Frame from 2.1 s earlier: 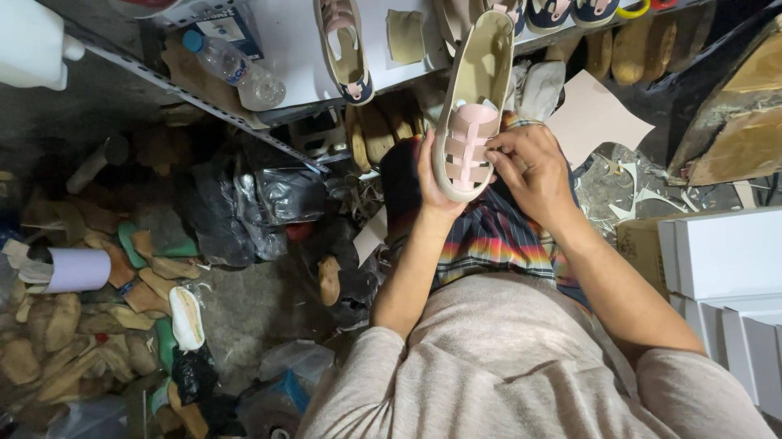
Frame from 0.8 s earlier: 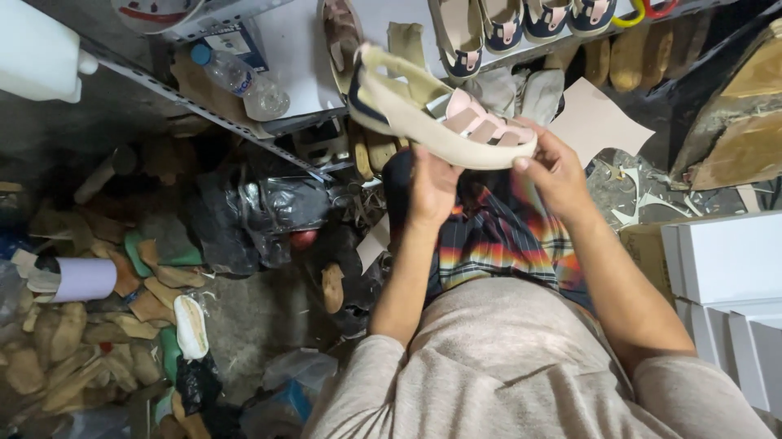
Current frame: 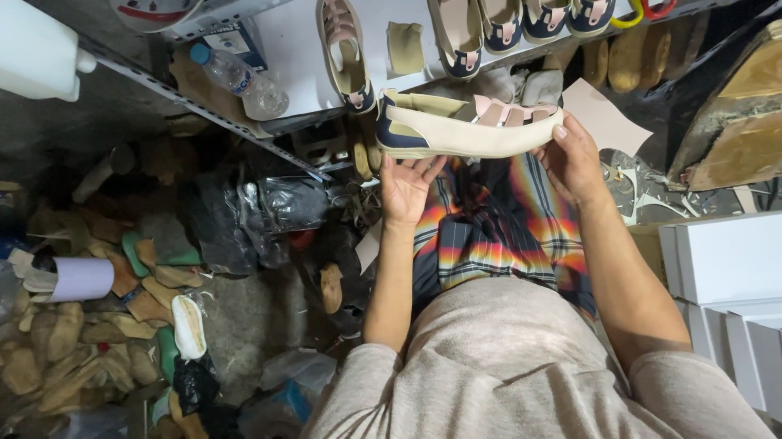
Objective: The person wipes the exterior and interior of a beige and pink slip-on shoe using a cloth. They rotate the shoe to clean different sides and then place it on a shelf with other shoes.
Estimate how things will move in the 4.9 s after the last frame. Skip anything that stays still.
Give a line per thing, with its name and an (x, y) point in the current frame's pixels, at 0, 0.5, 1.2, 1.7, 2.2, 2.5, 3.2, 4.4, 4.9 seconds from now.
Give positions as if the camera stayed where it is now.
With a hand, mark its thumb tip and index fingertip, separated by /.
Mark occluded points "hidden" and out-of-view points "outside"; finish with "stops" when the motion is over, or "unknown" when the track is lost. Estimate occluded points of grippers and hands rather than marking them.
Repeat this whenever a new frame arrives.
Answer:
beige and pink slip-on shoe with navy heel: (468, 128) (469, 130) (462, 125) (465, 120) (456, 119) (465, 121) (457, 115) (445, 112) (442, 110)
left hand: (384, 153)/(396, 131) (386, 156)/(398, 134) (378, 139)/(397, 130) (477, 173)/(428, 134) (448, 170)/(425, 142) (435, 157)/(422, 129) (412, 132)/(436, 128) (419, 118)/(464, 110) (417, 119)/(455, 111)
right hand: (557, 128)/(542, 105) (556, 127)/(542, 106) (535, 152)/(538, 112) (471, 178)/(510, 144) (440, 201)/(464, 161) (546, 119)/(555, 96) (517, 140)/(534, 115) (468, 174)/(478, 145) (467, 173)/(471, 145)

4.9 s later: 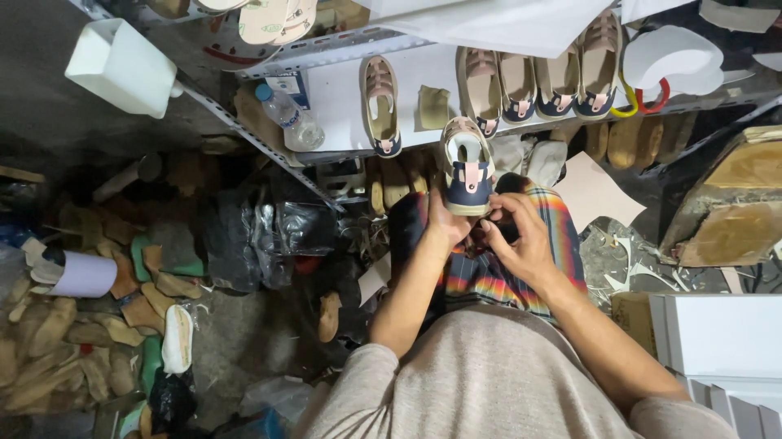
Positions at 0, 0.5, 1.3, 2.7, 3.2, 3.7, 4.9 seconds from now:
beige and pink slip-on shoe with navy heel: (467, 165) (467, 157) (482, 165) (487, 184) (488, 178) (487, 166) (493, 155)
left hand: (442, 168)/(475, 166) (440, 154)/(482, 157) (455, 163)/(492, 171) (462, 182)/(498, 192) (468, 171)/(499, 187) (465, 155)/(500, 170) (398, 158)/(425, 146)
right hand: (485, 220)/(491, 197) (501, 199)/(496, 188) (502, 166)/(497, 159) (493, 179)/(486, 177) (505, 169)/(494, 164) (502, 176)/(497, 176) (546, 190)/(554, 139)

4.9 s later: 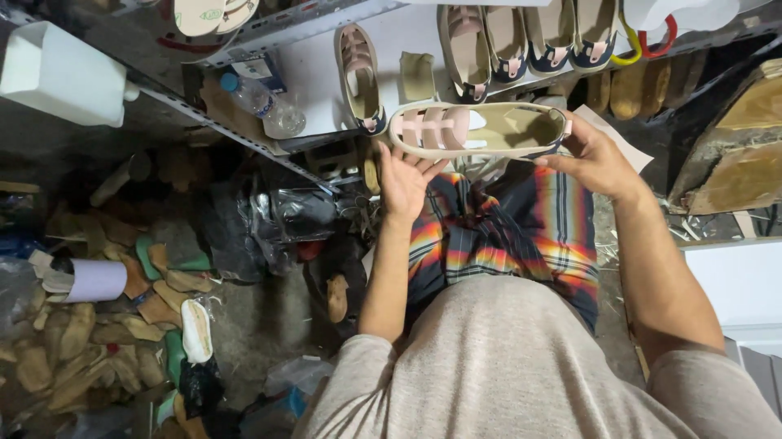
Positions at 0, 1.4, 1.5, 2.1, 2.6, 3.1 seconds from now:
beige and pink slip-on shoe with navy heel: (479, 130) (467, 132) (464, 126) (420, 73) (406, 64) (405, 69)
left hand: (378, 143)/(406, 127) (375, 110)/(411, 107) (377, 105)/(410, 101) (399, 174)/(414, 171) (401, 185)/(414, 178) (400, 185)/(413, 176)
right hand: (539, 163)/(544, 107) (514, 186)/(530, 148) (499, 190)/(518, 156) (428, 136)/(454, 120) (405, 121)/(432, 107) (421, 130)/(448, 110)

